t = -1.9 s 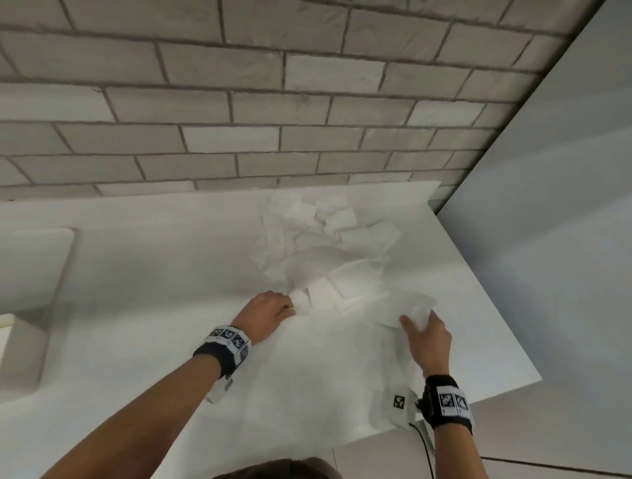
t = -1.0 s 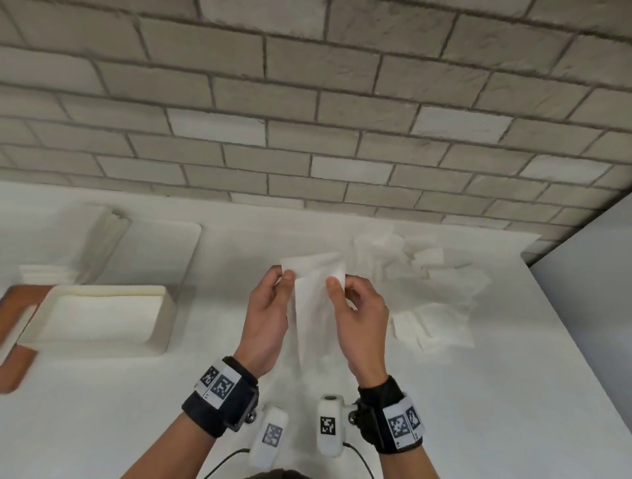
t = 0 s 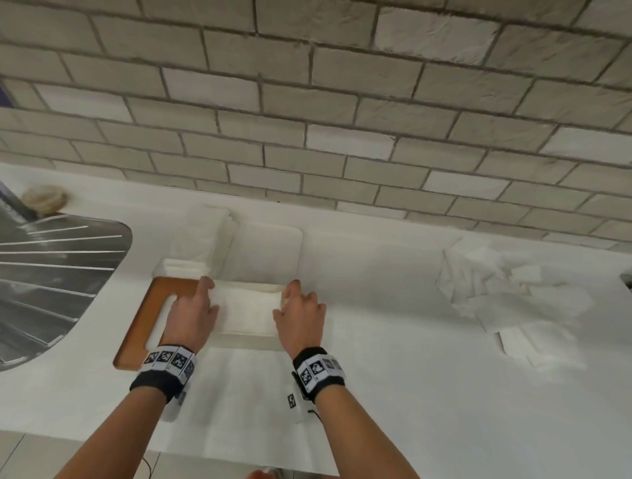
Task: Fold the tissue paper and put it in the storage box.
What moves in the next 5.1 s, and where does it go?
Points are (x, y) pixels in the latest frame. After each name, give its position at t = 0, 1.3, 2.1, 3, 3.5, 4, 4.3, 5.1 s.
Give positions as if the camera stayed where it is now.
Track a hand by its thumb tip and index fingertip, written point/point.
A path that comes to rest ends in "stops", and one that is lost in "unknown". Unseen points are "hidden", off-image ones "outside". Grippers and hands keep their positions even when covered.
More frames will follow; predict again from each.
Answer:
white folded tissue: (245, 309) (229, 315) stops
white folded tissue: hidden hidden (469, 323) (460, 345) (466, 347) (490, 324) (509, 340) (515, 311)
left hand: (214, 312)/(210, 290) (486, 345)/(483, 334) (465, 305)/(462, 301) (451, 328)/(447, 308) (458, 325)/(461, 314) (476, 296)/(481, 305) (494, 314)/(495, 313) (506, 306)/(509, 308)
right hand: (279, 312)/(287, 293) (479, 355)/(490, 335) (500, 304)/(514, 309) (500, 317)/(497, 312) (493, 310)/(487, 306) (511, 334)/(512, 315) (527, 325)/(528, 316) (530, 299)/(541, 291)

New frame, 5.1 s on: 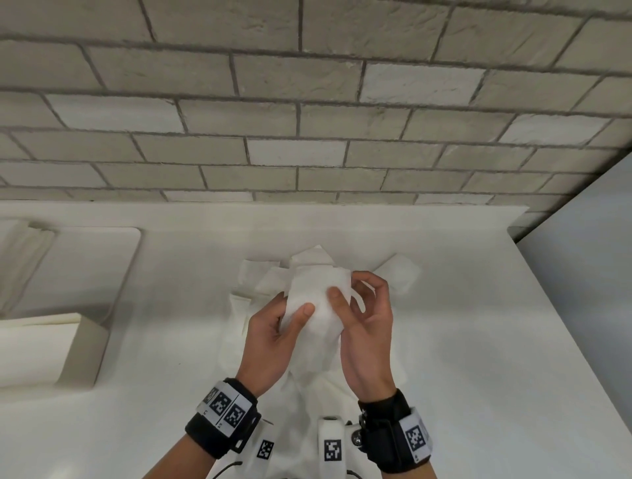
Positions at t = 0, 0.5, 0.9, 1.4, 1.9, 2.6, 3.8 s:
white folded tissue: (316, 311) (317, 313) (305, 319) (311, 324) (302, 360) (171, 334) outside
white crumpled tissue: (399, 274) (399, 274) (394, 278) (370, 259) (321, 309) (202, 401) hidden
left hand: (305, 306)/(312, 307) (308, 299)/(288, 267) (280, 303)/(293, 301) (288, 310)/(307, 307) (299, 295)/(310, 310) (189, 314)/(202, 314) outside
right hand: (331, 294)/(350, 280) (323, 311)/(323, 300) (402, 272)/(419, 266) (376, 242)/(370, 228) (332, 322)/(331, 316) (214, 397)/(215, 405) (15, 353)/(48, 327)

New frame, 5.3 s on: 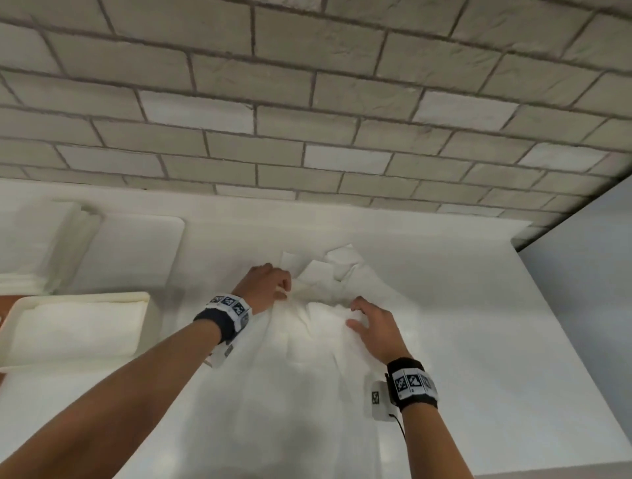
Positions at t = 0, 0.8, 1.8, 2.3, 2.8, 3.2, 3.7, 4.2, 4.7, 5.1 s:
white tissue sheets: (286, 296) (233, 273) (61, 347) outside outside outside outside outside outside outside
white folded tissue: (331, 321) (313, 282) (130, 307) outside (53, 327) hidden hidden hidden hidden hidden
white folded tissue: hidden hidden hidden hidden hidden hidden outside (18, 333) hidden hidden
white folded tissue: hidden hidden hidden hidden hidden hidden hidden hidden outside (49, 330)
left hand: (284, 296)/(286, 291) (244, 230)/(241, 212) (58, 305)/(65, 307) outside outside outside outside outside outside outside
right hand: (347, 324)/(349, 311) (331, 256)/(336, 255) (151, 250)/(163, 246) (3, 273)/(7, 244) (110, 318)/(107, 306) outside (44, 271)/(36, 253) (57, 299)/(63, 289) (35, 265)/(51, 256) (96, 302)/(107, 291)

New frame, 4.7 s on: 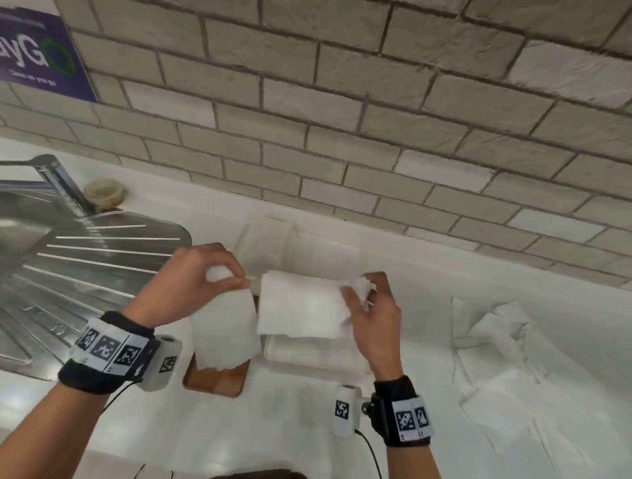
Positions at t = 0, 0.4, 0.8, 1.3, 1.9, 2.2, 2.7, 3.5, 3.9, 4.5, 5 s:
white tissue sheets: (225, 324) (223, 296) (295, 309) (318, 338) (325, 345) (314, 342) (314, 342) (314, 342) (314, 342) hidden hidden
white folded tissue: (306, 306) (311, 337) hidden hidden hidden hidden hidden hidden hidden hidden hidden
white folded tissue: hidden hidden hidden hidden hidden hidden (476, 364) (500, 318) (505, 352) hidden hidden
white folded tissue: hidden hidden hidden hidden hidden hidden (512, 395) (536, 390) (533, 348) (389, 325) (320, 338)
left hand: (249, 284)/(243, 282) (247, 275)/(248, 270) (310, 291)/(318, 290) (295, 319)/(299, 295) (306, 337)/(318, 331) (415, 383)/(414, 384) (477, 375)/(464, 350) (505, 303)/(488, 293) (512, 315)/(503, 333) (362, 323)/(347, 295) (303, 313)/(297, 304)
right hand: (345, 286)/(359, 282) (347, 321)/(359, 314) (308, 317)/(329, 274) (347, 344)/(368, 327) (354, 345)/(349, 325) (494, 393)/(501, 386) (495, 422)/(524, 375) (543, 375)/(550, 372) (528, 346)/(528, 335) (426, 306)/(445, 322) (351, 340)/(357, 345)

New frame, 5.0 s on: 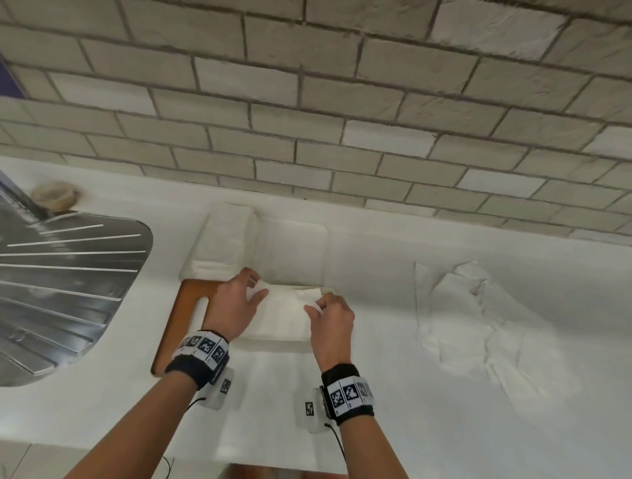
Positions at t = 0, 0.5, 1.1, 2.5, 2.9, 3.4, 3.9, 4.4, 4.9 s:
white folded tissue: (280, 312) (281, 309) (278, 313) (294, 315) (294, 315) (294, 315) (294, 315) hidden hidden
white folded tissue: hidden hidden hidden (432, 341) (436, 334) (448, 325) (413, 300) (291, 301) (278, 314)
left hand: (264, 290)/(257, 283) (252, 286)/(244, 286) (246, 323)/(263, 316) (414, 325)/(388, 296) (408, 315)/(401, 303) (446, 306)/(438, 296) (415, 289)/(415, 283) (258, 297)/(243, 284) (327, 325)/(329, 318)
right hand: (312, 310)/(316, 314) (311, 300)/(332, 304) (297, 322)/(292, 308) (445, 340)/(450, 339) (475, 333)/(487, 332) (470, 310)/(472, 306) (433, 297)/(450, 281) (330, 301)/(345, 284) (374, 321)/(386, 316)

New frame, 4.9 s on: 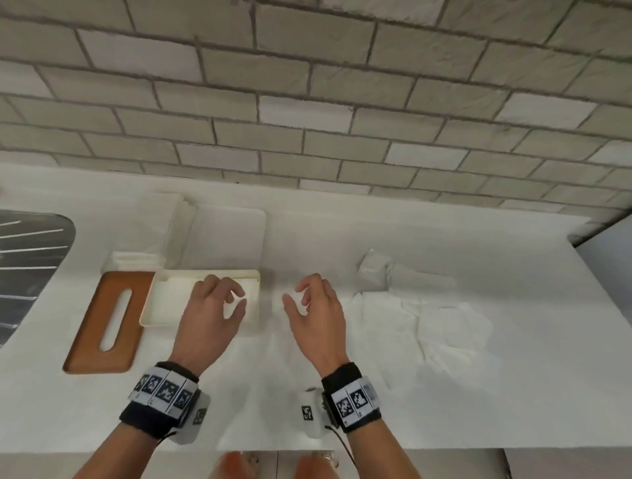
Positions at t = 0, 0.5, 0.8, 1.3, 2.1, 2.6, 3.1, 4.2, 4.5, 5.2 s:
white folded tissue: (423, 284) (423, 284) (418, 284) (480, 276) (335, 364) (290, 401) (285, 388) (203, 295) (207, 296) (227, 300)
left hand: (241, 305)/(240, 298) (396, 300)/(389, 290) (401, 313)/(395, 297) (448, 287)/(417, 230) (296, 342)/(315, 358) (250, 364)/(274, 377) (261, 393)/(259, 377) (172, 300)/(157, 285) (169, 301)/(164, 291) (214, 316)/(215, 319)
right hand: (287, 297)/(299, 292) (453, 285)/(457, 275) (431, 302)/(433, 279) (478, 269)/(472, 260) (378, 349)/(395, 373) (326, 384)/(333, 396) (311, 404)/(319, 386) (241, 300)/(242, 292) (247, 297)/(247, 300) (306, 312)/(301, 309)

